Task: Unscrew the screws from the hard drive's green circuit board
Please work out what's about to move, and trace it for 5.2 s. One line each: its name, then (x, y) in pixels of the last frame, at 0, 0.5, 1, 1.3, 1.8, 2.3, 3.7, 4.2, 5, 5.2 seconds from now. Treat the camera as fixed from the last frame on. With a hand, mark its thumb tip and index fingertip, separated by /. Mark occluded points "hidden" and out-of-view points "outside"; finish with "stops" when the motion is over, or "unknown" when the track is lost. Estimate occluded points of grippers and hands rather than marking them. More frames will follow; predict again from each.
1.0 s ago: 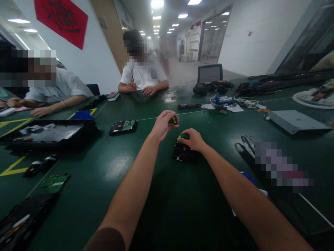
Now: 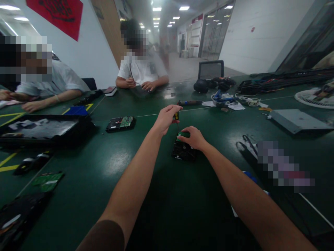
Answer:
left hand: (181, 107)/(182, 109) (177, 107)/(179, 110) (175, 107)/(177, 109) (174, 107)/(177, 110) (174, 107)/(177, 111) (175, 107)/(178, 111) (176, 107)/(178, 110) stops

